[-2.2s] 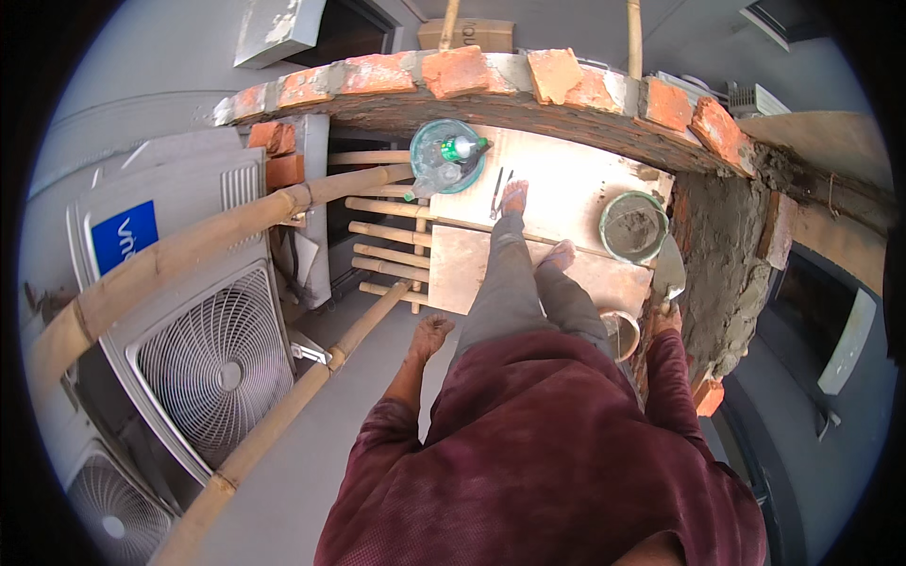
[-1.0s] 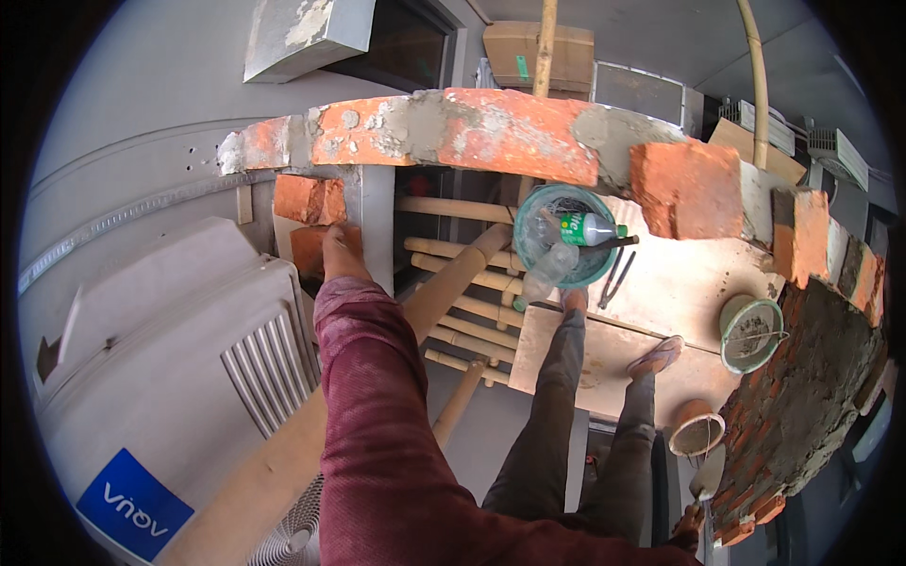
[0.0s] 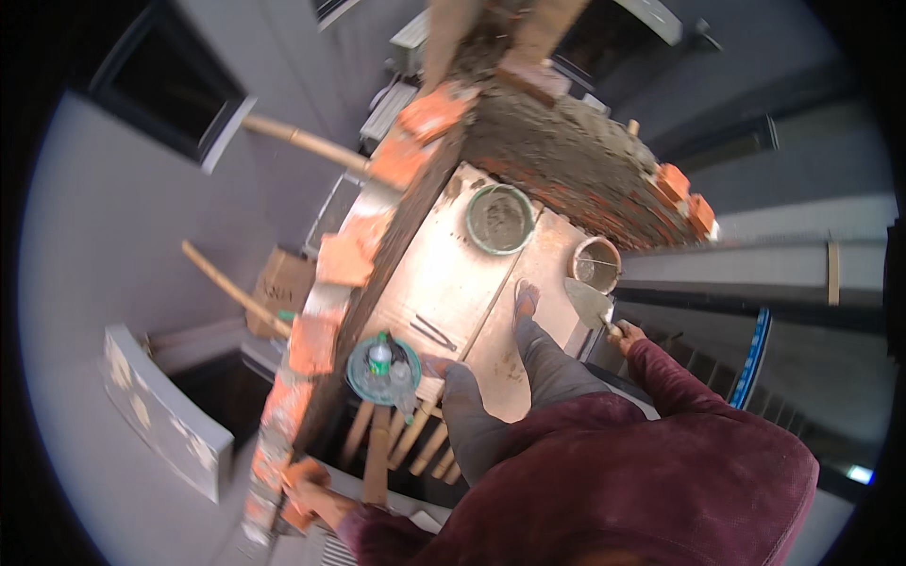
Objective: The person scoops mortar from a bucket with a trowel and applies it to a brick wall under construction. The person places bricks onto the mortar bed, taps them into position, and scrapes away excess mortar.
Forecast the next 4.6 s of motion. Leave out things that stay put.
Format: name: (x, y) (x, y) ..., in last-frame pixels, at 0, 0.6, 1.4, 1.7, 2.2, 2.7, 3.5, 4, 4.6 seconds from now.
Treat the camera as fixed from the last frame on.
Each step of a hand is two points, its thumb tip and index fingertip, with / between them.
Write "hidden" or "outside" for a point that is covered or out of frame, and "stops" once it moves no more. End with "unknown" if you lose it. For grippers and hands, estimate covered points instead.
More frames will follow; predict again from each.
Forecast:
steel trowel with wooden handle: (593, 308) (614, 229) (656, 281) (622, 348) (629, 281) (634, 184) (612, 143) (611, 148) (609, 137)
whole orange brick: (303, 492) (570, 271) (651, 139) (622, 123) (621, 121) (626, 116) (618, 118) (608, 127) (611, 121)
left hand: (292, 459)/(292, 458) (565, 343)/(525, 288) (605, 151)/(634, 133) (591, 138)/(616, 119) (588, 136)/(611, 118) (588, 136)/(609, 108) (574, 138)/(587, 123) (568, 143)/(572, 131) (575, 141)/(581, 130)
right hand: (613, 337)/(618, 330) (629, 236)/(598, 236) (649, 290)/(635, 291) (618, 355)/(601, 363) (621, 292)/(617, 304) (633, 220)/(642, 211) (632, 182)/(638, 164) (640, 184)/(641, 163) (642, 172)/(641, 150)

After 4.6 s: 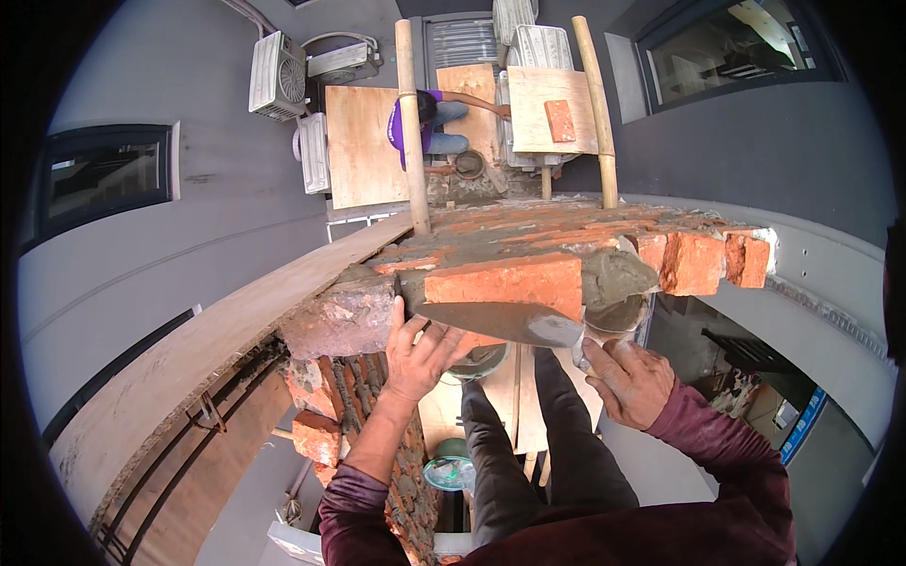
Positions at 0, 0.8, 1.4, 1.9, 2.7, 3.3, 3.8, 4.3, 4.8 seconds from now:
steel trowel with wooden handle: (517, 324) (503, 339) (507, 334) (517, 319) (504, 255) (482, 247) (522, 368) (631, 353) (552, 296)
left hand: (465, 346)/(462, 324) (451, 353)/(453, 341) (453, 346)/(458, 336) (456, 345)/(463, 325) (524, 339)/(528, 294) (518, 330)/(526, 292) (501, 426)/(491, 412) (444, 492)/(431, 477) (521, 350)/(530, 295)
right hand: (598, 383)/(589, 341) (588, 403)/(569, 356) (591, 404)/(572, 356) (583, 389)/(579, 344) (566, 304)/(537, 267) (590, 280)/(543, 250) (620, 403)/(575, 370) (671, 393)/(663, 369) (618, 352)/(608, 315)

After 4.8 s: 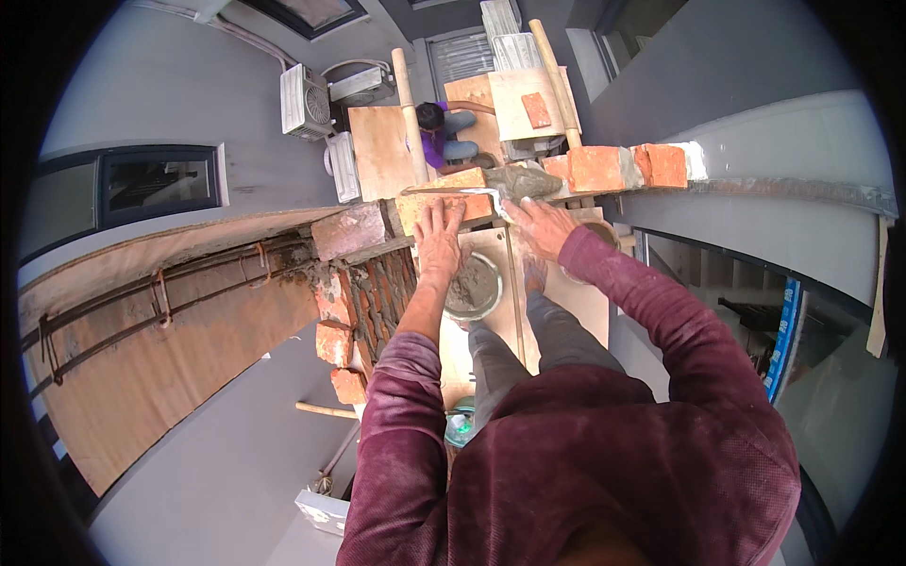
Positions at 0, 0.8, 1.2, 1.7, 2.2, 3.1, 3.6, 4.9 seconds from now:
steel trowel with wooden handle: (464, 191) (466, 196) (469, 195) (582, 234) (604, 340) (528, 313) (522, 328) (481, 280)
left hand: (468, 246)/(461, 201) (479, 251)/(462, 204) (477, 251)/(461, 207) (460, 271)/(445, 243) (411, 433)/(412, 433) (525, 418)/(518, 395) (534, 404)/(520, 388) (499, 368)/(488, 357)
right hand: (527, 229)/(509, 202) (525, 221)/(505, 195) (530, 230)/(509, 202) (588, 294)/(597, 277) (595, 369)/(597, 366) (547, 345)/(555, 342) (545, 361)/(548, 347) (499, 298)/(499, 291)

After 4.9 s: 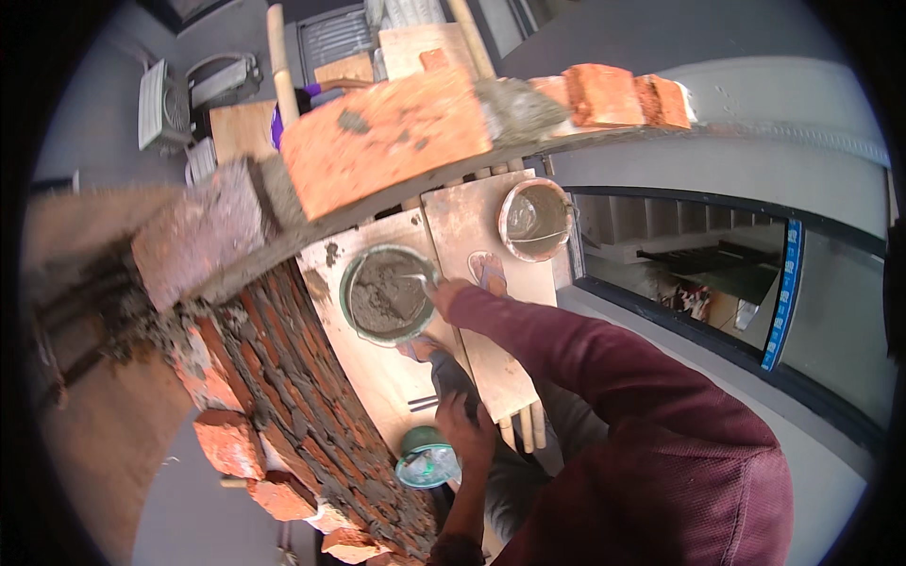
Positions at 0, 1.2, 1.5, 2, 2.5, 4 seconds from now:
steel trowel with wooden handle: (408, 283) (568, 260) (478, 295) (364, 284) (404, 268) (459, 305)
broken orange half brick: (602, 96) (448, 409) (272, 519) (283, 521) stops
left hand: (483, 405)/(462, 394) (477, 400)/(420, 405) (296, 513)/(255, 517) (283, 535)/(244, 530) (393, 510)/(357, 506) (493, 434)/(471, 423)
right hand: (439, 303)/(435, 293) (599, 292)/(593, 281) (535, 312)/(517, 294) (390, 284)/(388, 271) (442, 290)/(441, 286) (529, 327)/(507, 313)

